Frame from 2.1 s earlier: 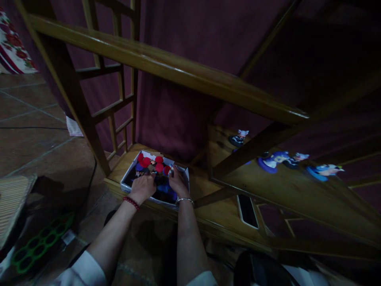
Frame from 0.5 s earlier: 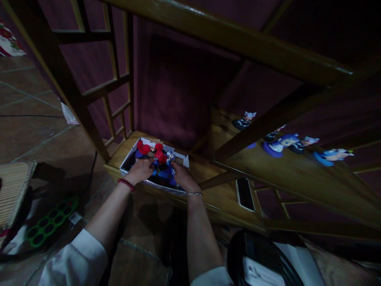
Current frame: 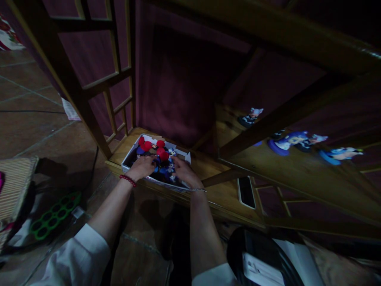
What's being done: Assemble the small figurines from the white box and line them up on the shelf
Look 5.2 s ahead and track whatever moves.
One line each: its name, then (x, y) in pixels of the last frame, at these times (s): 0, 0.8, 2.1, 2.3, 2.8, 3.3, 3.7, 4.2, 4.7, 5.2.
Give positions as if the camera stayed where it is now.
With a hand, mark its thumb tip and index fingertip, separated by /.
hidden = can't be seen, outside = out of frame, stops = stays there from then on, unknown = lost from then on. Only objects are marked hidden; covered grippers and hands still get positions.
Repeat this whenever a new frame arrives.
small white and purple figurine: hidden (173, 169) (163, 159) (165, 160) (169, 164) stops
small blue figurine: hidden hidden hidden hidden (163, 170) (156, 164) (157, 164) (157, 166) stops
left hand: (155, 162)/(158, 158) (155, 163)/(158, 159) (161, 160)/(165, 154) (162, 161)/(167, 154) (161, 160)/(166, 158) (151, 161)/(153, 159) (154, 164)/(157, 156) (155, 164)/(161, 160) (157, 161)/(163, 158) (157, 162)/(162, 163)
right hand: (174, 169)/(169, 158) (174, 177)/(169, 166) (168, 158)/(168, 158) (166, 161)/(168, 161) (166, 168)/(165, 163) (167, 168)/(165, 160) (166, 167)/(164, 160) (166, 166)/(164, 162) stops

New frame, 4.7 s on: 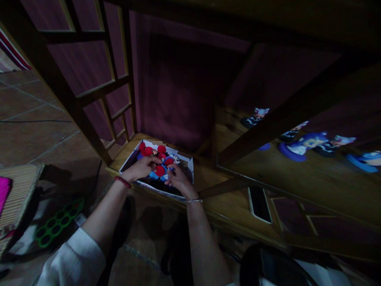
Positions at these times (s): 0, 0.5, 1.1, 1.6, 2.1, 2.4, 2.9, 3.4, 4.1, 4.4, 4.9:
round red figurine base: (160, 170) (158, 174) (153, 176) (150, 178) stops
left hand: (156, 167)/(162, 164) (156, 168)/(161, 170) (152, 174)/(161, 170) (151, 175)/(158, 173) (153, 169)/(159, 168) (152, 167)/(157, 164) (152, 164)/(156, 161) (151, 161)/(155, 158) (145, 158)/(149, 150) (147, 161)/(150, 154) (150, 161)/(153, 161)

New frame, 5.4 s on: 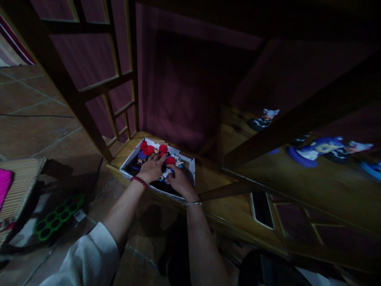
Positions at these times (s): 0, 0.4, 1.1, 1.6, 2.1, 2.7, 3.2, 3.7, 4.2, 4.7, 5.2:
left hand: (160, 169)/(167, 155) (159, 165)/(164, 158) (150, 162)/(151, 158) (152, 159)/(153, 155) (162, 171)/(167, 164) (153, 166)/(158, 161) (153, 166)/(156, 162) (152, 165)/(157, 162) (153, 165)/(159, 163) (153, 165)/(162, 159) (163, 164)/(169, 160)
right hand: (170, 174)/(165, 166) (170, 176)/(165, 167) (169, 175)/(166, 166) (169, 174)/(166, 167) (167, 168)/(167, 161) (167, 164)/(163, 157) (173, 168)/(170, 163) (169, 171)/(167, 166) (171, 167)/(170, 154) (170, 168)/(165, 157) (169, 167)/(167, 158)

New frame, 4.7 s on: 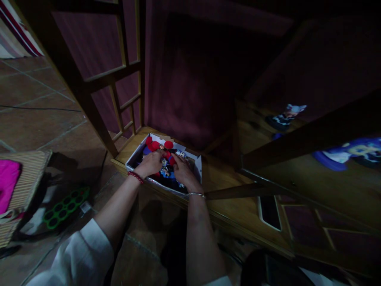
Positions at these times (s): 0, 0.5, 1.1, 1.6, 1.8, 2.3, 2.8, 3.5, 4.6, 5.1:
small white and purple figurine: hidden (176, 162) (182, 164) (182, 165) (182, 165) (182, 164) (182, 164) (178, 162) (183, 157) (182, 154)
left hand: (159, 161)/(168, 156) (169, 161)/(175, 157) (172, 161)/(176, 160) (175, 162)/(180, 162) (176, 163)/(181, 162) (172, 159)/(176, 159) unknown
right hand: (176, 165)/(171, 153) (175, 164)/(173, 155) (181, 166)/(180, 159) (180, 167)/(179, 162) (180, 167)/(179, 161) (181, 167)/(181, 157) (181, 163)/(180, 158) (175, 161)/(172, 156) (182, 157)/(184, 149) (181, 155)/(181, 148)

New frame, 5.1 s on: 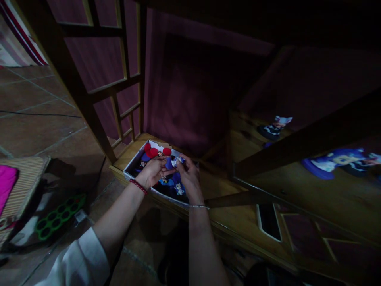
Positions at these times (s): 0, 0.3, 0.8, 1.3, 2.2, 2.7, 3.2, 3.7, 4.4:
small white and purple figurine: (180, 160) (177, 162) (178, 163) (181, 196) hidden hidden hidden hidden hidden
round purple figurine base: (170, 164) (170, 163) (171, 167) (171, 208) hidden hidden hidden hidden hidden
left hand: (168, 161)/(172, 156) (169, 161)/(172, 157) (170, 161)/(173, 158) (169, 199)/(171, 197) unknown
right hand: (179, 161)/(179, 155) (178, 162)/(178, 155) (178, 165)/(179, 156) (182, 207)/(180, 181) unknown

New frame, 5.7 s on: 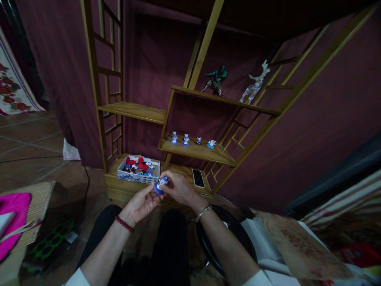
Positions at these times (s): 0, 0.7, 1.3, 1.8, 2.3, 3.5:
small white and purple figurine: (163, 182) (159, 183) (161, 185) (162, 186) stops
round purple figurine base: (158, 189) (156, 190) (158, 190) (159, 193) (162, 196) (160, 196)
left hand: (155, 183)/(160, 186) (153, 185)/(159, 188) (158, 188)/(159, 188) (158, 190)/(159, 189) (160, 192)/(162, 192) (156, 188)/(163, 193)
right hand: (162, 186)/(160, 180) (158, 187)/(154, 184) (162, 188)/(158, 184) (162, 190)/(158, 185) (165, 194)/(160, 189) (163, 191)/(158, 190)

